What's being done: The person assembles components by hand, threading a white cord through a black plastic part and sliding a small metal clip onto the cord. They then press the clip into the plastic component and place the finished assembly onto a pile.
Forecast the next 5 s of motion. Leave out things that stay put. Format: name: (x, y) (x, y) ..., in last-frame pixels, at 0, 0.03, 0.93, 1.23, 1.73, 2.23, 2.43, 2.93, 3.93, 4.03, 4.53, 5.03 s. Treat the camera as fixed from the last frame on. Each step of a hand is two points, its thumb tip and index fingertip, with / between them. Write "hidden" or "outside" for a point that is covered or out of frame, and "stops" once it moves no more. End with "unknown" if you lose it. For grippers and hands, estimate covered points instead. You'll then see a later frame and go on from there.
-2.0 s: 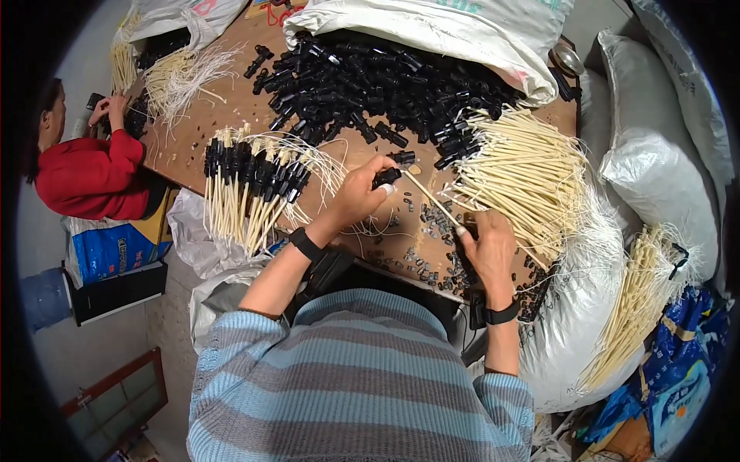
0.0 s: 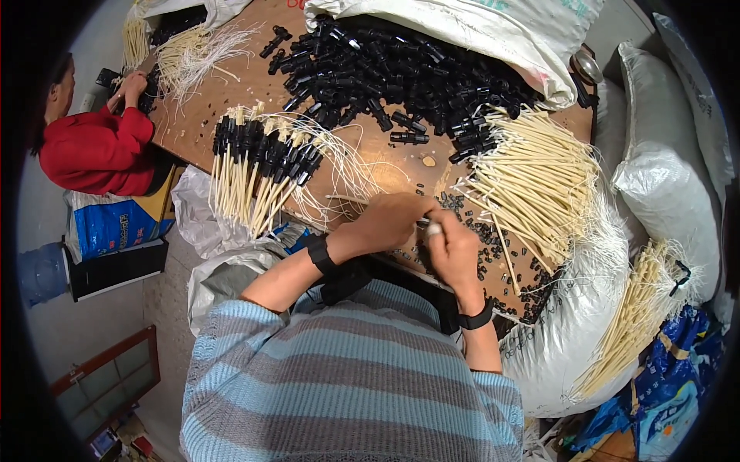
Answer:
black plastic tube fitting: (423, 222) (423, 224) (434, 231) (431, 208) (430, 206) (436, 208) (434, 211) (429, 218) (431, 205) (431, 202) (421, 203) (425, 212)
cream stick with white cord: (353, 201) (351, 200) (400, 223) (373, 201) (372, 206) (371, 210) hidden hidden (450, 201) (448, 199) (442, 195) (357, 198)
left hand: (404, 214)/(427, 202) (403, 218)/(428, 206) (413, 185)/(425, 182) (432, 208)/(440, 200) (429, 210)/(437, 201) (430, 201)/(440, 200) (425, 201)/(436, 205) (411, 220)/(427, 207) (418, 214)/(437, 201) (419, 213)/(433, 203) (416, 218)/(431, 202) (407, 213)/(428, 203)
right hand: (433, 225)/(431, 215) (431, 226)/(429, 217) (449, 229)/(445, 228) (441, 216)/(435, 216) (441, 216)/(439, 212) (443, 231)/(443, 223) (434, 233)/(432, 227) (446, 225)/(446, 214) (457, 227)/(457, 219) (453, 226)/(453, 218) (445, 237)/(443, 228) (448, 230)/(447, 220)

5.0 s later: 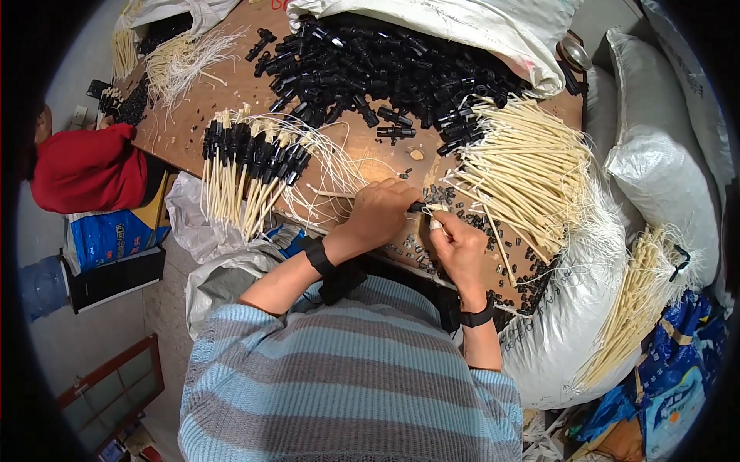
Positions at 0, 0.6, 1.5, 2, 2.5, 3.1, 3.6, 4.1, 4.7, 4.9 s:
black plastic tube fitting: (415, 207) (418, 211) (420, 209) (422, 212) (423, 214) (410, 197) (416, 205) (423, 223) stops
cream stick with white cord: (346, 195) (345, 196) (346, 195) (346, 196) (348, 194) (431, 190) (347, 199) (351, 197) (352, 203) (350, 204)
left hand: (397, 208)/(418, 197) (401, 214)/(420, 203) (402, 213)/(421, 200) (404, 216)/(422, 202) (405, 217)/(422, 205) (404, 211)/(420, 191) (400, 210)/(418, 196) (405, 220)/(426, 203) (403, 225)/(428, 203) (404, 228)/(433, 207)

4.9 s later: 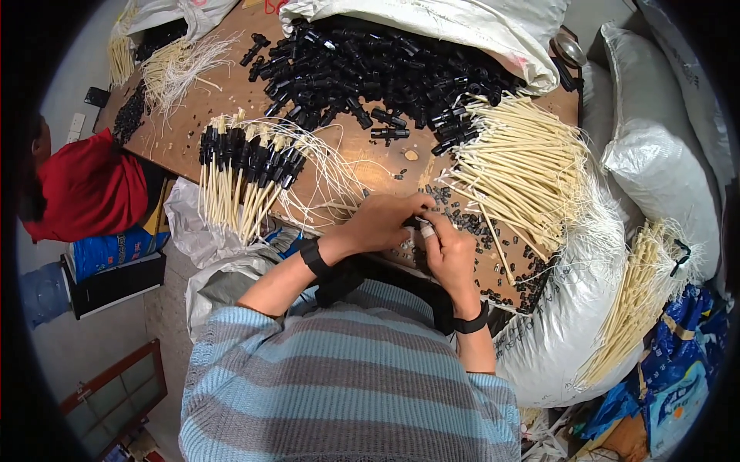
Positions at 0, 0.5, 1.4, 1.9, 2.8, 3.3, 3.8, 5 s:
black plastic tube fitting: (416, 221) hidden hidden (420, 210) (403, 210) hidden hidden hidden
cream stick with white cord: (346, 207) (342, 219) (360, 203) hidden hidden hidden hidden hidden
black plastic tube fitting: (390, 133) (390, 133) (390, 133) (390, 133) (390, 133) (390, 133) (398, 165) (381, 180)
cream stick with white cord: (498, 244) (498, 244) (498, 244) (498, 244) (498, 244) (498, 244) (486, 221) (396, 170)
left hand: (401, 229)/(429, 208) (405, 225)/(418, 223) (422, 219)/(442, 210) (408, 210)/(418, 201) (379, 214)/(389, 204) (348, 158)/(356, 136) (392, 169)/(403, 153) (394, 199)/(396, 190)
right hand: (427, 230)/(424, 213) (419, 232)/(418, 224) (434, 218)/(430, 209) (429, 220)/(430, 211) (408, 217)/(418, 203) (457, 213)/(465, 207) (488, 229)/(493, 227) (476, 232)/(477, 235)

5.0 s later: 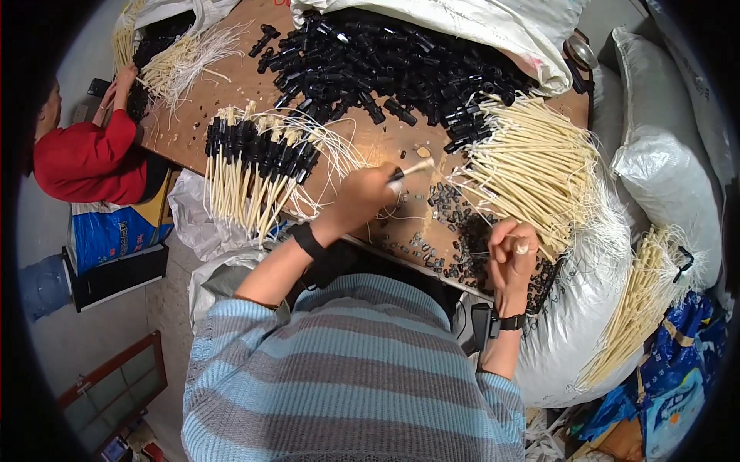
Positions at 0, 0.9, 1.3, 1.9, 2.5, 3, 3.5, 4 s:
black plastic tube fitting: (393, 177) (416, 209) (417, 213) (415, 209) (425, 222) (427, 213) (428, 205) (441, 220)
cream stick with white cord: (414, 169) (345, 202) (347, 200) (372, 208) (397, 216) (366, 205) (359, 200) (362, 209)
left hand: (405, 196)/(407, 188) (399, 214)/(421, 200) (402, 216)/(423, 203) (410, 219)/(431, 202) (397, 158)/(404, 142) (433, 203)/(453, 179) (423, 207)/(430, 195) (421, 221)/(439, 210)
right hand: (487, 233)/(488, 236) (435, 219)/(433, 211) (435, 222)/(434, 216) (430, 223)/(430, 212) (440, 221)/(438, 216) (436, 209)/(429, 212) (436, 212)/(435, 209) (461, 222)/(457, 206)

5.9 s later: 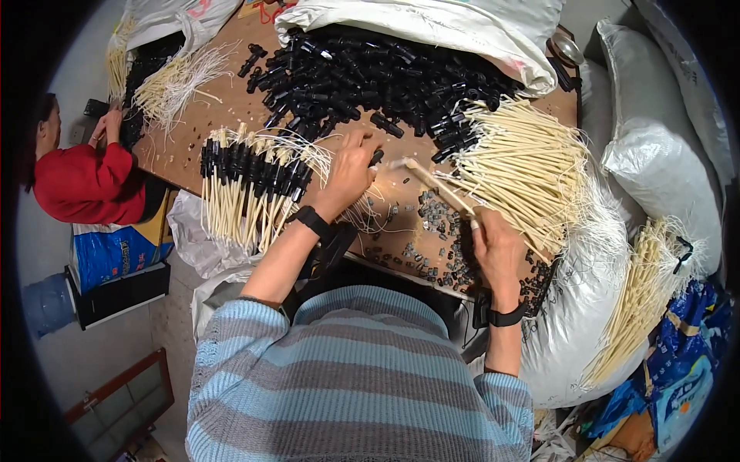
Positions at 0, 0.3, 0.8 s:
cream stick with white cord: (442, 189) (437, 197) (430, 202)
right hand: (479, 222)/(481, 215) (461, 232)/(462, 222) (456, 235)/(455, 226)

